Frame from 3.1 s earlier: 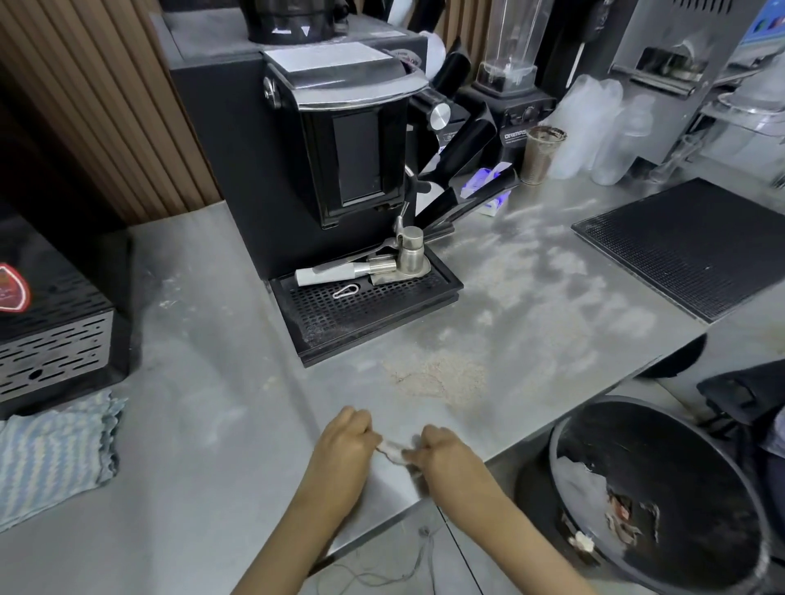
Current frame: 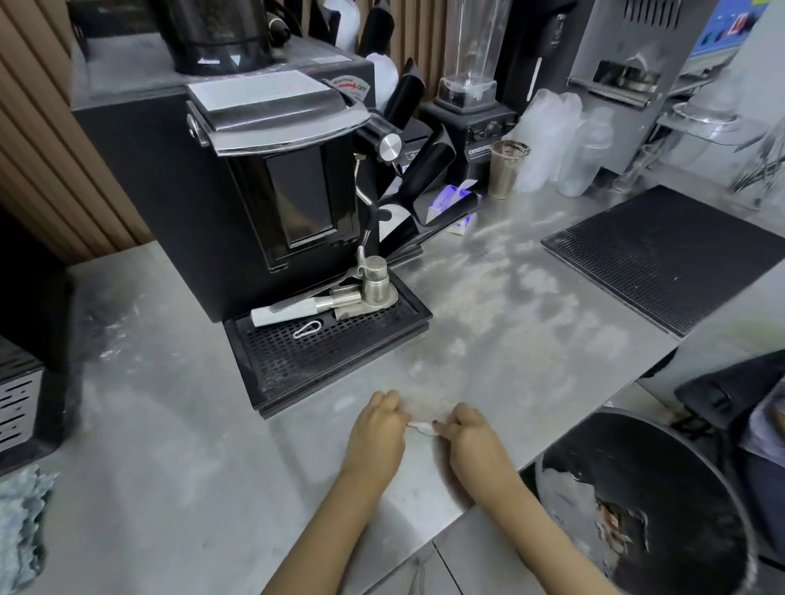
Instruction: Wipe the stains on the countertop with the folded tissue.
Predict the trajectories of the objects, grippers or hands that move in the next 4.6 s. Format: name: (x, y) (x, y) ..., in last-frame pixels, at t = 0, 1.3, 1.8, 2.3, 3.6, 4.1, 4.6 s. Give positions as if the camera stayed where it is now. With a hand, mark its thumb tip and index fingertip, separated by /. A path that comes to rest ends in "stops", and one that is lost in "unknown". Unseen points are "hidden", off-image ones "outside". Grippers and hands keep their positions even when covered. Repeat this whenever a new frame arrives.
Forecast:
folded white tissue: (422, 428) (362, 414) (391, 448) (432, 425) (481, 448) (501, 421) (475, 410)
left hand: (395, 430)/(405, 429) (350, 403)/(344, 415) (379, 434)/(371, 446) (414, 411)/(413, 418) (458, 492)/(465, 472) (472, 469)/(484, 449) (453, 406)/(446, 418)
right hand: (440, 432)/(432, 424) (370, 443)/(373, 431) (415, 473)/(408, 466) (456, 464)/(451, 455) unknown

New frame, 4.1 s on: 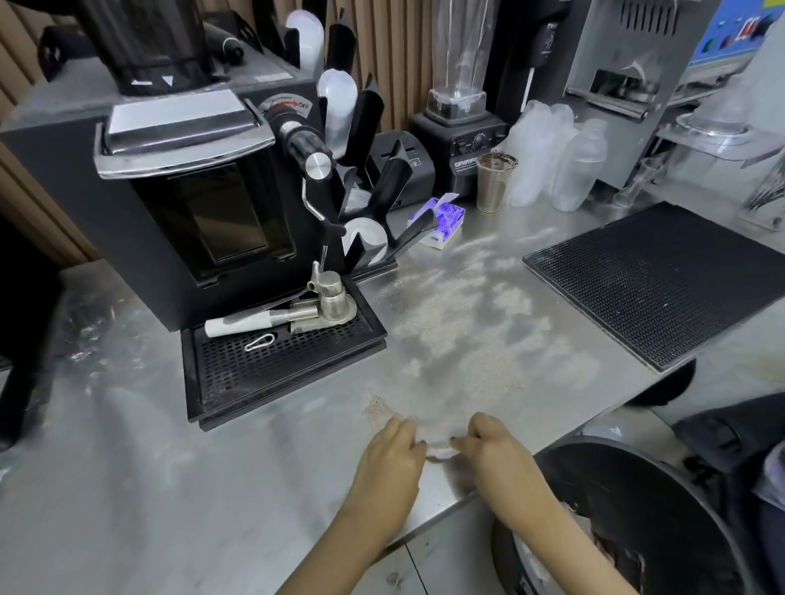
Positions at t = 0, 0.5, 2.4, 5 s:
folded white tissue: (440, 451) (411, 438) (441, 406) (391, 381)
left hand: (405, 500)/(416, 480) (386, 432)/(380, 444) (417, 416)/(430, 407) (376, 407)/(376, 396)

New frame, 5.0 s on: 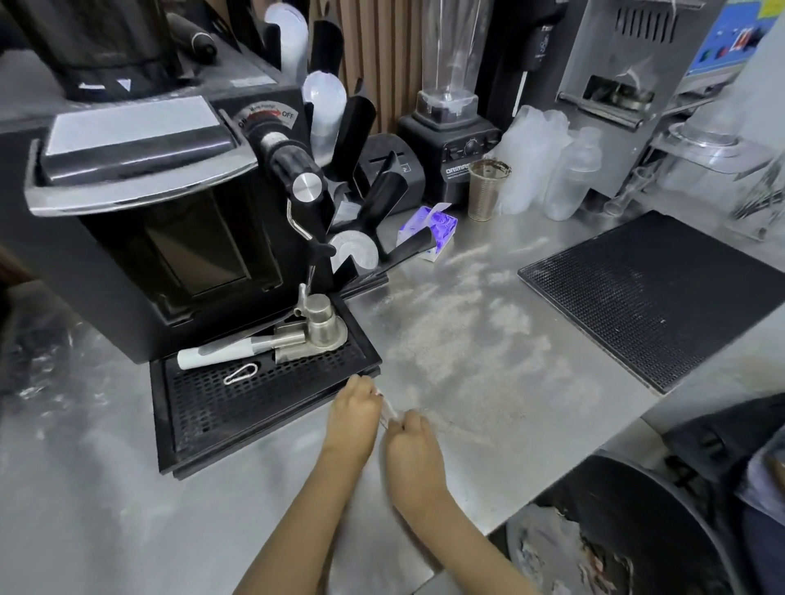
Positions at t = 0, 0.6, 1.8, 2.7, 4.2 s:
folded white tissue: (386, 411) (418, 466) (467, 480) (501, 290) (488, 238)
left hand: (371, 439)/(370, 430) (394, 471)/(393, 473) (430, 518)/(447, 505) (474, 284)/(489, 286) (469, 235)/(471, 235)
right hand: (387, 495)/(389, 466) (434, 507)/(428, 495) (509, 514)/(485, 502) (523, 294)/(509, 288) (505, 234)/(497, 236)

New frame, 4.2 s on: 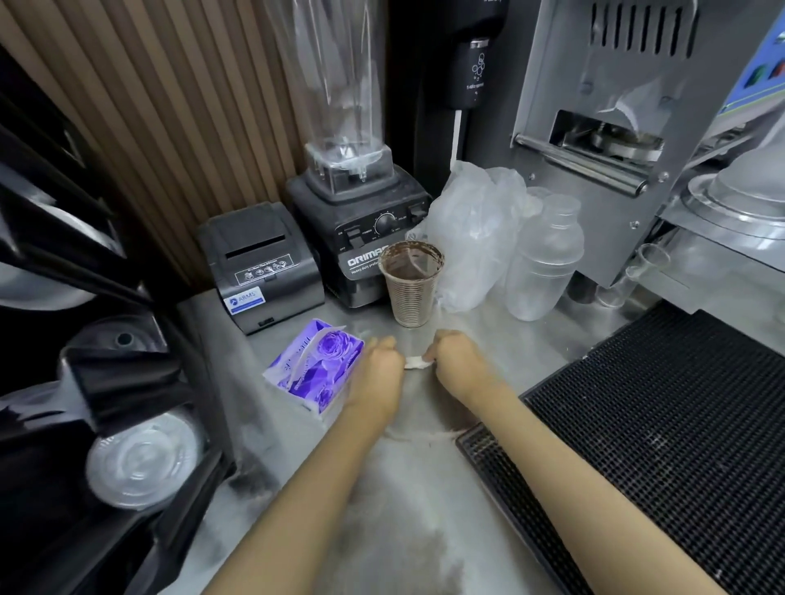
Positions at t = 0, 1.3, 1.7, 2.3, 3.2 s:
folded white tissue: (417, 362) (336, 434) (321, 551) (286, 578) (381, 425)
left hand: (384, 363)/(390, 359) (311, 445)/(312, 458) (278, 582)/(301, 562) outside/(258, 588) (349, 441)/(350, 448)
right hand: (442, 355)/(433, 354) (368, 420)/(359, 421) (356, 550)/(338, 548) (318, 547)/(305, 552) (419, 409)/(401, 401)

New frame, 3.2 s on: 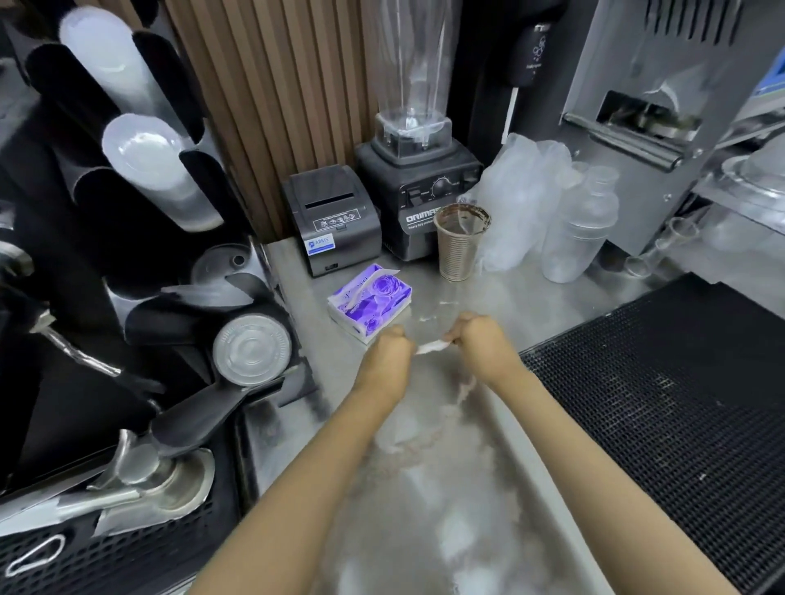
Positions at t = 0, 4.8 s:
folded white tissue: (432, 347) (285, 554)
left hand: (410, 351)/(409, 357) (240, 587)/(259, 576)
right hand: (462, 340)/(446, 335) (310, 556)/(324, 547)

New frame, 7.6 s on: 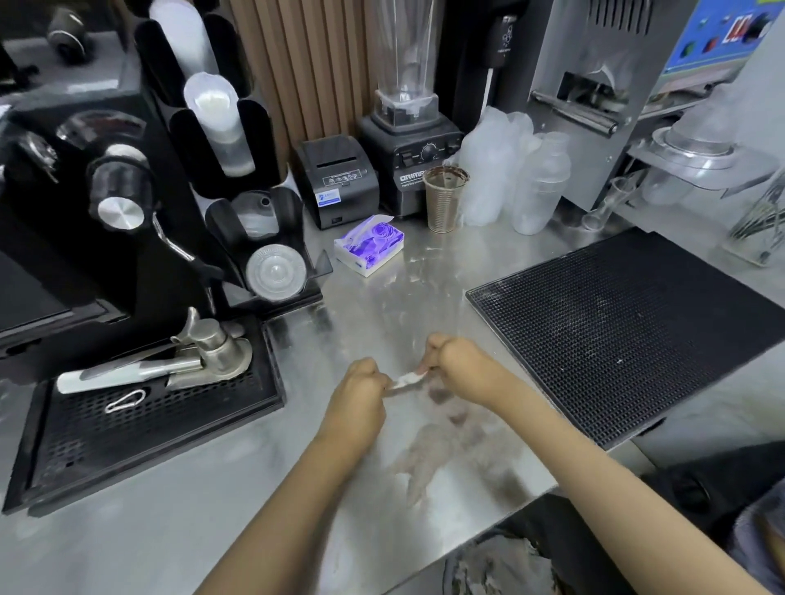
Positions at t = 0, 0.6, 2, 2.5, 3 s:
folded white tissue: (406, 380) (438, 394) (456, 404) (447, 407) (403, 442)
left hand: (370, 386)/(386, 383) (413, 399)/(408, 400) (432, 399)/(434, 408) (405, 401)/(422, 399) (375, 453)/(375, 461)
right hand: (443, 370)/(419, 366) (469, 390)/(450, 386) (491, 414)/(474, 404) (489, 407)/(470, 399) (434, 437)/(431, 440)

